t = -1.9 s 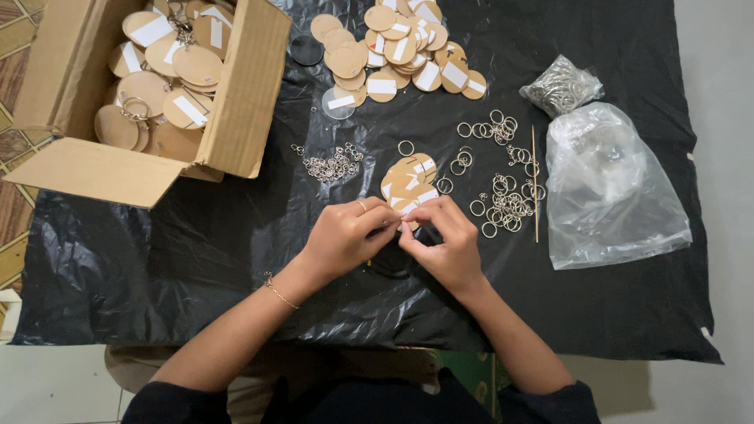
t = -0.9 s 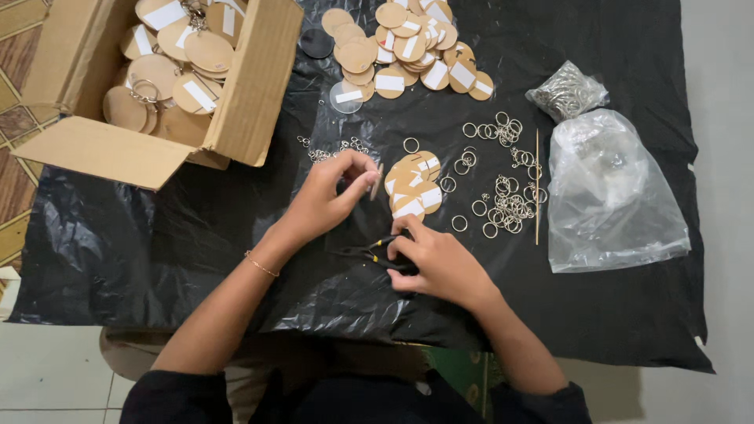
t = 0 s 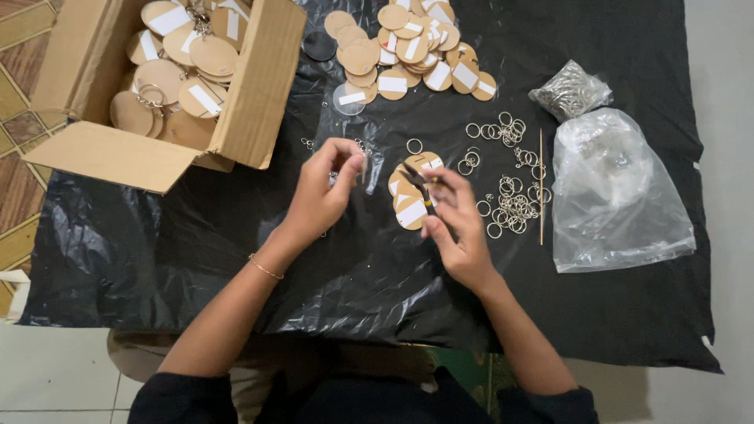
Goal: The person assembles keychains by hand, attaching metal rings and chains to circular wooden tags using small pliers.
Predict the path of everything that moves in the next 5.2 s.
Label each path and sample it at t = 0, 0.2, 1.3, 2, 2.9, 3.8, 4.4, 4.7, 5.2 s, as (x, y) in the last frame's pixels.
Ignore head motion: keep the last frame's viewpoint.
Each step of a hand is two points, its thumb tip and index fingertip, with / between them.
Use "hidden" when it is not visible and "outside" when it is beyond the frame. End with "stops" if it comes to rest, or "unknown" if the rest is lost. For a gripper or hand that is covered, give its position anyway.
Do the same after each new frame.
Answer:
round wooden tag: (366, 170) (368, 182) (375, 186) (376, 184) (386, 191) (377, 197) stops
left hand: (358, 157)/(361, 157) (370, 169)/(369, 167) (374, 176)/(379, 171) (372, 177)/(376, 176) (375, 186)/(384, 181) (375, 186)/(377, 186) (371, 187)/(368, 193) (375, 192)/(370, 196) (376, 192)/(376, 194)
right hand: (426, 218)/(423, 237) (418, 213)/(422, 219) (426, 208)/(435, 222) (426, 207)/(437, 224) (424, 210)/(429, 214) (427, 213)/(436, 219) (428, 216)/(439, 221) (431, 212)/(442, 218) (428, 213)/(439, 213)

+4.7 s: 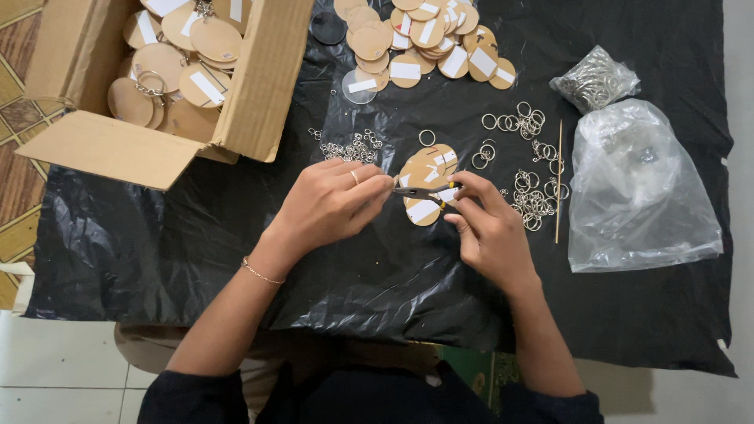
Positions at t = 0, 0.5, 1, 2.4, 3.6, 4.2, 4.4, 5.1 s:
small black pliers: (426, 194) (426, 195) (425, 198) (385, 258) stops
round wooden tag: (389, 196) (389, 196) (373, 177) (401, 193) hidden hidden hidden hidden
left hand: (387, 189)/(382, 193) (388, 190)/(389, 191) (366, 176)/(367, 171) (395, 197)/(394, 195) (405, 208)/(403, 206) stops
right hand: (445, 211)/(456, 216) (442, 212)/(454, 211) (438, 218)/(444, 230) (512, 172)/(508, 171) (490, 176)/(483, 152) (506, 172)/(500, 172) (512, 170)/(512, 170) (483, 177)/(480, 179)

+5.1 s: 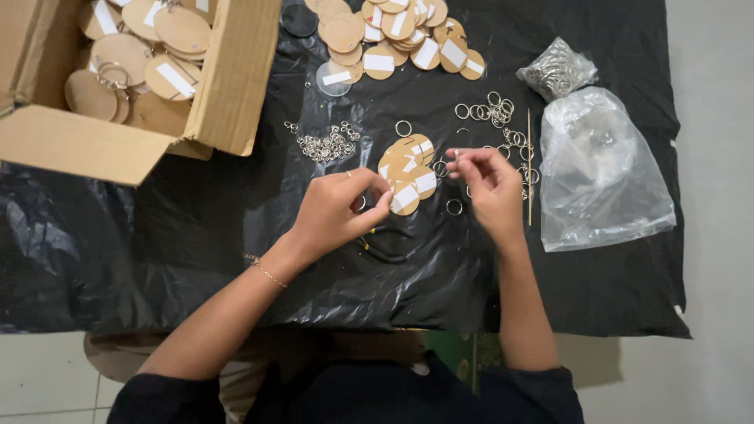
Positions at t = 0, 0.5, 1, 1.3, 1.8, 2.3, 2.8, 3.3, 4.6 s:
thin wooden skewer: (529, 167) (529, 167) (508, 172) (507, 173) (505, 170) (487, 184) (492, 178) (499, 175) (499, 175)
key ring with short chain: hidden hidden hidden hidden hidden hidden (467, 176) (420, 210) (422, 208)
right hand: (461, 161)/(459, 162) (496, 156)/(493, 140) (495, 167)/(499, 163) (500, 151)/(505, 148) (486, 168)/(482, 150) (487, 158)/(493, 144) (470, 164)/(471, 158) (412, 207)/(418, 197) (414, 205)/(419, 196)

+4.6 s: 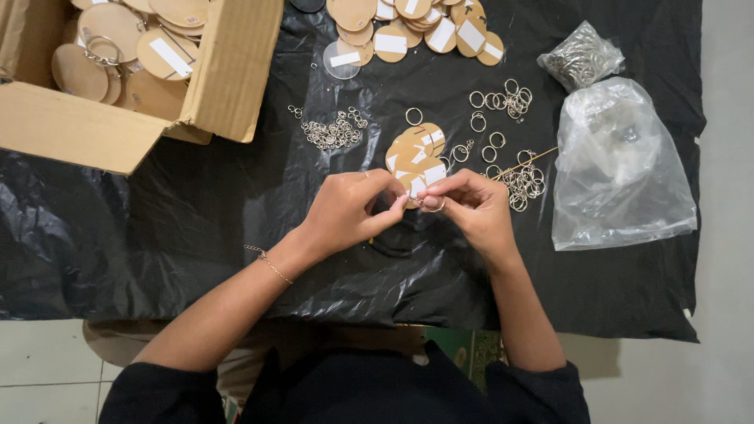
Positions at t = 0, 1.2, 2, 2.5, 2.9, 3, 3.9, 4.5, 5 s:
small black pliers: (384, 246) (385, 218) (418, 171) (414, 171) (415, 179) (416, 178) (403, 265) (395, 257) (397, 257)
round wooden tag: hidden (359, 137) (381, 177) (382, 177) (370, 174) (370, 173) hidden hidden hidden
key ring with short chain: (431, 203) (361, 194) stops
left hand: (404, 202)/(402, 196) (349, 130)/(349, 130) (383, 165)/(388, 163) (401, 192)/(396, 152) (397, 179)/(395, 168) (398, 179)/(396, 169) (110, 30)/(136, 33) (265, 158)/(273, 156) (445, 186)/(450, 177)
right hand: (424, 201)/(430, 191) (397, 227)/(403, 235) (420, 194)/(424, 189) (421, 195)/(428, 190) (420, 194)/(427, 188) (421, 194)/(428, 189) (418, 292)/(423, 295) (412, 296)/(413, 286) (485, 224)/(477, 213)

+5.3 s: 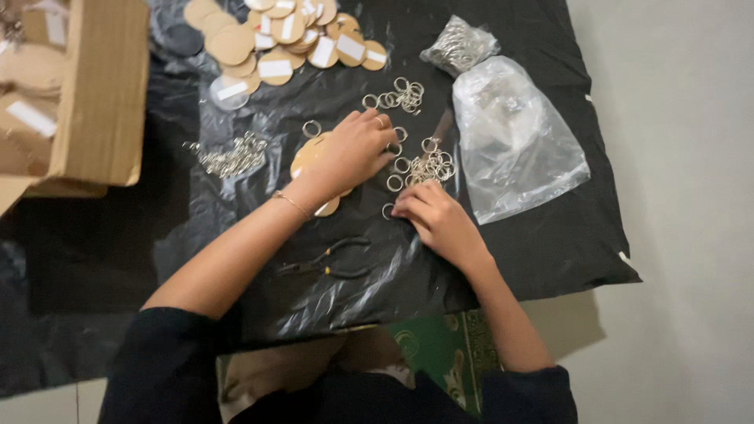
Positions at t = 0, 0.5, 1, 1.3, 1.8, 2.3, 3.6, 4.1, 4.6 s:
thin wooden skewer: (429, 155) (422, 159) (381, 148) (381, 148) (381, 148) (381, 148) (381, 148) (381, 148) (401, 142)
key ring with short chain: (269, 211) (269, 211) (269, 211) (269, 211) (269, 211) (269, 211) (269, 211) (267, 222) (268, 236)
metal key ring: (312, 128) (312, 128) (312, 128) (306, 139) (306, 98) (305, 98) hidden hidden hidden
left hand: (389, 159)/(390, 145) (338, 94)/(335, 96) (303, 104)/(298, 100) (305, 136)/(296, 132) (304, 103)/(305, 95) (287, 92)/(308, 85) (288, 115)/(305, 104) (263, 220)/(261, 212) (260, 230)/(272, 217)
right hand: (401, 213)/(397, 211) (404, 162)/(404, 161) (375, 111)/(375, 113) (341, 95)/(341, 95) (360, 114)/(359, 94) (346, 86)/(333, 71) (381, 189)/(379, 177) (385, 195)/(387, 193) (387, 218)/(393, 216)

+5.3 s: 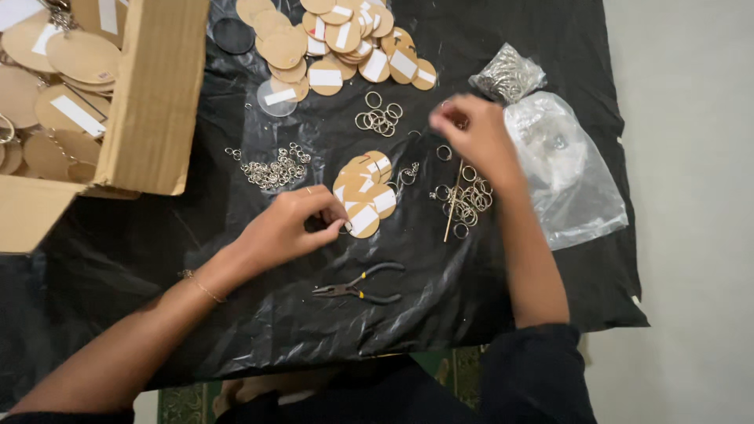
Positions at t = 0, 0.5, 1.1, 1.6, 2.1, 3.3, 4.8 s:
thin wooden skewer: (456, 191) (456, 191) (456, 191) (456, 191) (449, 209) (455, 221) (455, 221)
key ring with short chain: (344, 226) (355, 196) (444, 164) (397, 104) (446, 132) (439, 160) (439, 167)
left hand: (341, 227)/(341, 221) (363, 198)/(362, 188) (450, 165)/(446, 158) (399, 104)/(392, 104) (446, 133)/(444, 135) (443, 165)/(448, 135) (444, 179)/(449, 146)
right hand: (426, 123)/(435, 118) (471, 160)/(461, 162) (472, 170)/(471, 158) (450, 99)/(440, 93) (467, 151)/(476, 136) (467, 160)/(472, 145) (447, 177)/(455, 169)

